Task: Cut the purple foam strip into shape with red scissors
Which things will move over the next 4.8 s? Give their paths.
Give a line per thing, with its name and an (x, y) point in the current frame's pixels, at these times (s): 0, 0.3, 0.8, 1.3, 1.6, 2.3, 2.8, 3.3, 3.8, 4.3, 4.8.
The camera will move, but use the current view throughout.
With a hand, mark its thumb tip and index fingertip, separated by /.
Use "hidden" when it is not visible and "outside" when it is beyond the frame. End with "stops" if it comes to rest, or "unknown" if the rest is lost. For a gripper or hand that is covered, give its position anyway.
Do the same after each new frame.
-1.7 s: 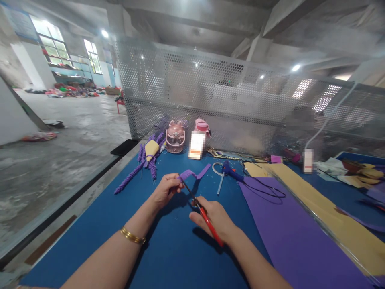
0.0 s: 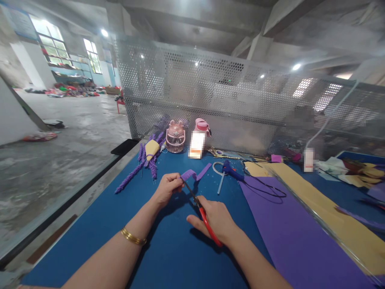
right hand: (188, 216)/(195, 205) (188, 215)/(195, 204) (189, 214)/(195, 204) (189, 212)/(195, 204) (190, 211)/(195, 205) (190, 210)/(195, 205) stops

